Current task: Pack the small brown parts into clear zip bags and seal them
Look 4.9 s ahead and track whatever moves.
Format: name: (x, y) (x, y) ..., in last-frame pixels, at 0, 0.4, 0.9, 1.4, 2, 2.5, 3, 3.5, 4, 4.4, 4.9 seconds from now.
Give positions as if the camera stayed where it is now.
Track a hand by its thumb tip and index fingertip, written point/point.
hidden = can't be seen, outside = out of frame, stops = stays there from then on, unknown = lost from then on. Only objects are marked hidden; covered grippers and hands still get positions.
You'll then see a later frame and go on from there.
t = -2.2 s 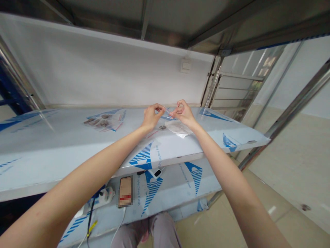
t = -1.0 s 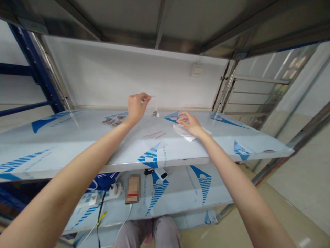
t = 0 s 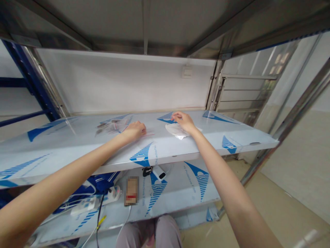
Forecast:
small clear zip bag: (144, 136) (139, 129) (151, 119) (159, 116) (163, 120) (164, 120) (165, 124) (165, 124) (166, 124) (168, 123) (167, 120)
left hand: (144, 132)/(145, 134) (138, 125)/(140, 127) (152, 112)/(153, 114) (158, 114)/(157, 116) (162, 117)/(162, 116) (166, 119)/(164, 119) (169, 125)/(165, 124) (169, 127)/(165, 127) (166, 123)/(166, 126) (164, 122)/(164, 123) (162, 121)/(165, 117)
right hand: (173, 117)/(171, 118) (177, 113)/(176, 113) (194, 109)/(192, 108) (173, 118)/(171, 118) (169, 116)/(169, 121) (165, 119)/(166, 122) (165, 124)/(166, 125) (164, 125)/(165, 129) (168, 124)/(167, 129) (170, 123)/(168, 126) (170, 123)/(170, 125)

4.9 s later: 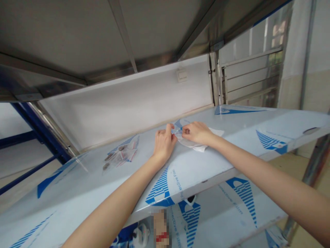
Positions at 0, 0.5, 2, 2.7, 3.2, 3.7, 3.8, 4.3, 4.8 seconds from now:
left hand: (173, 135)/(175, 129) (183, 141)/(179, 125) (182, 139)/(180, 132) (185, 138)/(183, 132) (185, 136)/(183, 131) (183, 135)/(181, 131) (183, 136)/(182, 131) (185, 137)/(181, 131) (179, 134)/(174, 128)
right hand: (182, 134)/(184, 137) (182, 133)/(183, 136) (199, 130)/(199, 129) (185, 126)/(186, 126) (192, 124)/(191, 125) (204, 131)/(204, 131) (203, 131)/(204, 131) (183, 130)/(182, 129) (171, 130)/(173, 132)

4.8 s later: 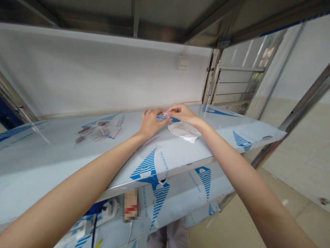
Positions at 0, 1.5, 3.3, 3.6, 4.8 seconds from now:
small clear zip bag: hidden hidden (135, 142) (135, 142) (155, 122)
left hand: (171, 120)/(166, 113) (166, 111)/(165, 114) unknown
right hand: (165, 114)/(166, 117) (169, 113)/(170, 113) (169, 117)/(167, 118) (170, 118)/(168, 121) (168, 123)/(167, 123)

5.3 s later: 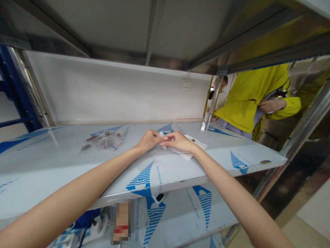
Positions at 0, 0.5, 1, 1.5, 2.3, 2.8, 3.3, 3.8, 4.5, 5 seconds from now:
small clear zip bag: (162, 138) (163, 137) (165, 138) (167, 142) (172, 142) (172, 145) (166, 134) (183, 136) stops
small brown part: hidden hidden hidden hidden hidden hidden (193, 141) (194, 139) (188, 129) hidden
left hand: (168, 137)/(159, 144) (164, 137)/(162, 140) (163, 136)/(163, 141) (166, 143)/(164, 145) (173, 148)/(174, 132) (173, 151)/(174, 134) (171, 139)/(167, 131) (187, 136)/(183, 130) stops
right hand: (161, 144)/(162, 147) (164, 139)/(164, 136) (168, 137)/(167, 141) (169, 141)/(167, 141) (170, 137)/(168, 140) (169, 139)/(168, 144) (195, 128)/(194, 130) (193, 141)/(196, 142) (188, 132)/(188, 131) (183, 134)/(183, 134)

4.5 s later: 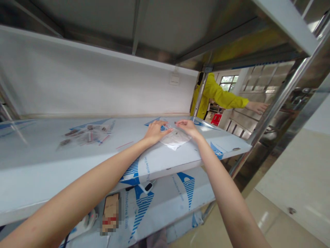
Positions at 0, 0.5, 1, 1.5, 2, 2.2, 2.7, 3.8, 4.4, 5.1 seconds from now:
small clear zip bag: (167, 129) (168, 129) (169, 130) (167, 134) (168, 132) (169, 133) (167, 135) (102, 136) hidden hidden
left hand: (172, 129)/(169, 124) (172, 129)/(168, 124) (171, 129)/(172, 124) (166, 125)/(167, 126) (166, 125)/(167, 127) (165, 123)/(166, 125) (166, 125)/(167, 127) (114, 133)/(108, 132) (129, 147)/(127, 144) unknown
right hand: (175, 125)/(175, 125) (170, 127)/(170, 127) (170, 126)/(169, 127) (169, 130)/(171, 122) (169, 129)/(171, 124) (170, 127)/(171, 129) (169, 129)/(171, 131) (170, 129)/(167, 129) (170, 130)/(168, 131) (170, 130)/(170, 132)

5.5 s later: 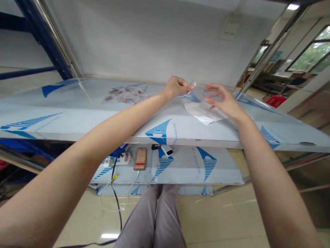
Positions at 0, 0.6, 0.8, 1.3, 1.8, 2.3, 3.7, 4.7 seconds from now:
small clear zip bag: hidden (202, 101) (206, 99) (204, 96) (185, 69) (200, 98) (203, 102) (205, 101)
right hand: (204, 100)/(204, 90) (210, 96)/(209, 98) (210, 96)/(208, 98) (209, 97)/(208, 98) (215, 91)/(226, 77) (202, 99)/(201, 103) (207, 102)/(207, 103) (206, 100)/(208, 102)

